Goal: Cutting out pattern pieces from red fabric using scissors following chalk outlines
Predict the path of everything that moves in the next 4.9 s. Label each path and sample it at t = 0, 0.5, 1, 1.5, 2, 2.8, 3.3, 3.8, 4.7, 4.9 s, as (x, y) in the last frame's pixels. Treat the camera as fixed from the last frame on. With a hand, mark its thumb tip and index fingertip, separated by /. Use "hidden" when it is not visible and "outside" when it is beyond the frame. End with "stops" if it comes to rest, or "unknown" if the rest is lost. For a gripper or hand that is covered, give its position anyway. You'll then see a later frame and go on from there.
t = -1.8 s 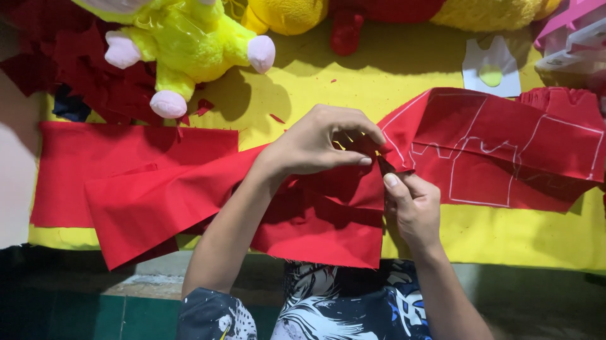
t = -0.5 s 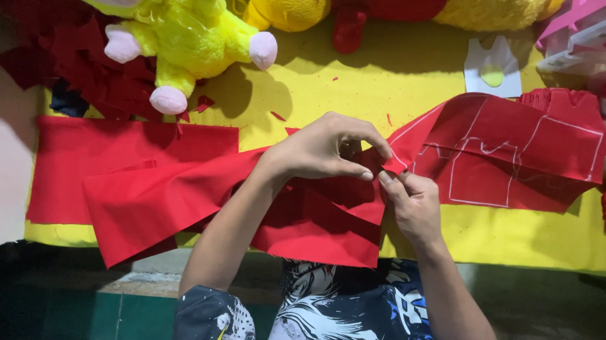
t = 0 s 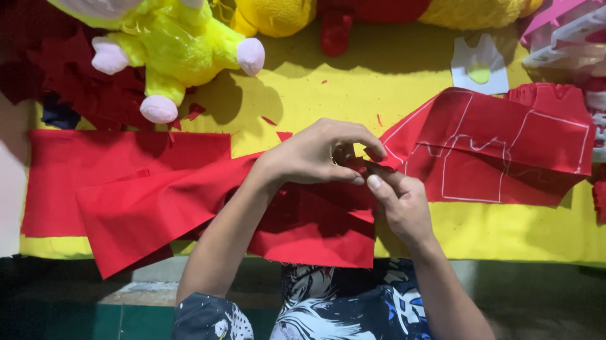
red fabric with chalk outlines: (481, 149) (468, 144) (469, 150) stops
plain red fabric piece: (227, 200) (261, 198) (250, 210) (268, 200) (341, 191) (423, 153) (487, 121) (485, 118) (487, 126) (474, 139)
small black thread snips: (369, 169) (434, 182) (423, 181) (427, 183) (431, 185) (518, 253) stops
left hand: (361, 180)/(387, 155) (338, 137)/(357, 95) (296, 155)/(296, 122) (276, 167)/(267, 160) (293, 158)/(278, 158) (440, 84)/(352, 108) (405, 126)/outside (388, 51)/outside (332, 118)/(307, 96) (301, 137)/(290, 105)
right hand: (366, 171)/(359, 172) (422, 188)/(431, 168) (405, 182)/(418, 159) (412, 174)/(411, 168) (454, 174)/(432, 168) (522, 193)/(526, 175) outside outside outside outside

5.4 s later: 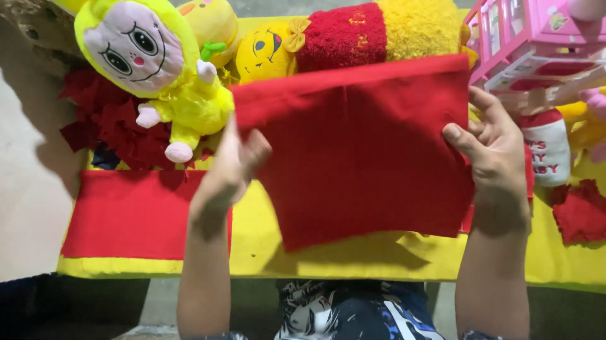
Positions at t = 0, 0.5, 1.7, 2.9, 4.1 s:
plain red fabric piece: (360, 151) (353, 190) (340, 208) (357, 216) (334, 208)
left hand: (263, 142)/(237, 103) (288, 192)/(289, 169) (264, 216)/(255, 209) (325, 220)/(318, 161) (311, 207)/(304, 180)
right hand: (445, 127)/(464, 89) (418, 182)/(406, 154) (429, 208)/(423, 194) (413, 195)/(398, 202) (402, 182)/(392, 148)

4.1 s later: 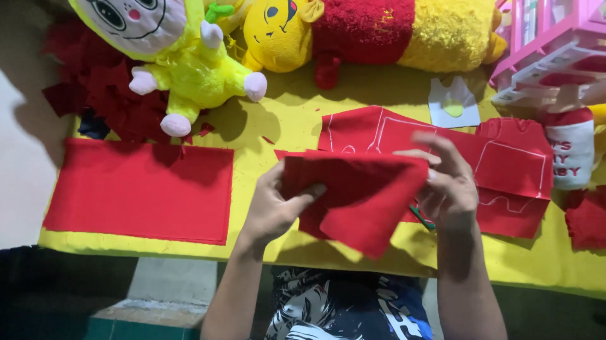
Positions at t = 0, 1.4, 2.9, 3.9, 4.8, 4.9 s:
red fabric with chalk outlines: (445, 165) (445, 165) (451, 152) (348, 172) (357, 163) (355, 163)
plain red fabric piece: (355, 196) (265, 147) (201, 181) stops
small black thread snips: (422, 216) (422, 216) (441, 182) (446, 206) (445, 212) (445, 213)
left hand: (323, 192)/(319, 162) (307, 160)/(294, 130) (321, 156)/(318, 154) (508, 306)/(536, 316) (392, 154)/(404, 135) (386, 153)/(404, 134)
right hand: (425, 175)/(417, 136) (337, 201)/(331, 176) (437, 194)/(432, 182) (439, 197)/(441, 186) (427, 200)/(435, 193) (427, 199)/(433, 196)

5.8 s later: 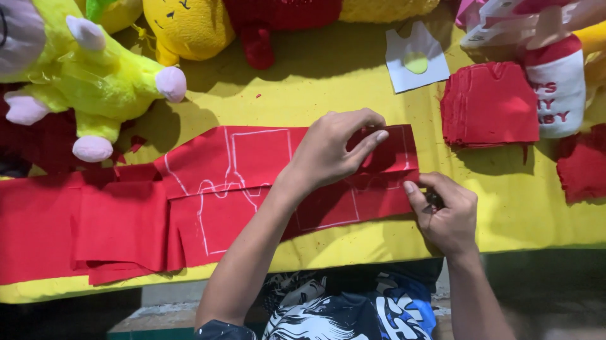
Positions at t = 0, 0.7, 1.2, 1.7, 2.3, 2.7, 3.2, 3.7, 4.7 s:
red fabric with chalk outlines: (282, 179) (302, 181) (302, 182) (303, 182) (304, 182) (305, 179) (312, 160) (310, 158) (305, 161)
small black thread snips: (433, 199) (444, 194) (450, 192) (450, 192) (450, 193) (454, 191) (392, 223) (366, 222) (357, 222)
left hand: (382, 136)/(386, 129) (356, 132)/(361, 129) (338, 132)/(336, 129) (340, 134)/(337, 136) (344, 137)/(343, 137) (322, 137)/(312, 140) (319, 101)/(310, 103) (335, 218)/(322, 213) (337, 202)/(332, 206)
right hand: (407, 182)/(408, 180) (423, 175)/(424, 171) (429, 176)/(430, 168) (427, 176)/(430, 168) (427, 177)/(429, 173) (431, 173)/(433, 166) (373, 228)/(377, 197) (363, 236)/(357, 222) (360, 225)/(350, 237)

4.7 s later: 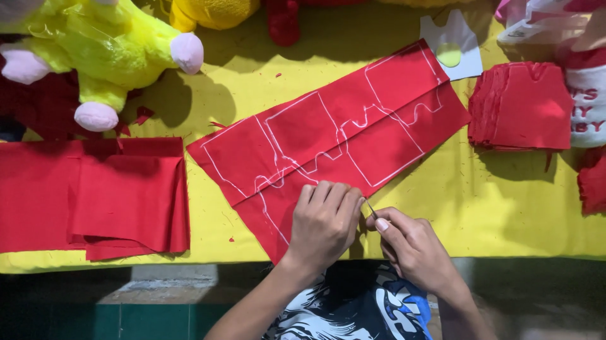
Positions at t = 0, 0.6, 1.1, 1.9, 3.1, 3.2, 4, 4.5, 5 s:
small black thread snips: (375, 216) (377, 212) (378, 207) (374, 205) (372, 201) stops
left hand: (360, 195)/(354, 198) (360, 197)/(356, 199) (358, 197)/(354, 201) (352, 197)/(357, 199) (350, 199)/(357, 197) (349, 200)/(357, 197) (347, 200)/(357, 199) (344, 199)/(356, 198) (354, 199)/(353, 197)
right hand: (378, 220)/(365, 231) (378, 215)/(370, 229) (378, 213)/(379, 229) (377, 214)/(387, 230) (378, 207)/(377, 226) (378, 207)/(377, 226) (375, 199)/(387, 237) (372, 203)/(380, 238) (374, 205)/(379, 235)

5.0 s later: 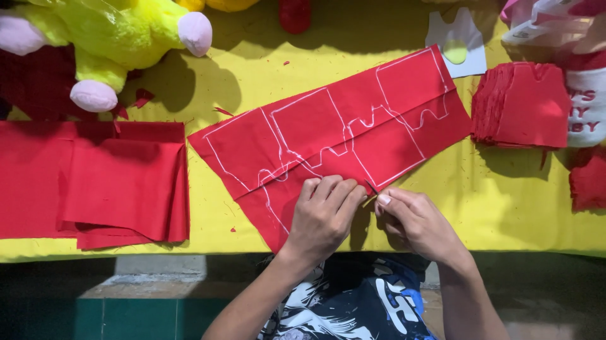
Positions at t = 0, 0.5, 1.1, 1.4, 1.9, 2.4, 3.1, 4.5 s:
left hand: (361, 190)/(360, 189) (365, 193)/(362, 190) (360, 192)/(364, 188) (359, 192)/(362, 189) (359, 192)/(363, 191) (353, 193)/(364, 191) (352, 194)/(365, 192) (364, 201)/(371, 201)
right hand: (379, 197)/(383, 227) (384, 200)/(380, 225) (383, 199)/(382, 226) (382, 198)/(380, 224) (380, 195)/(378, 222) (379, 194)/(377, 221) (378, 192)/(374, 215) (376, 192)/(376, 213)

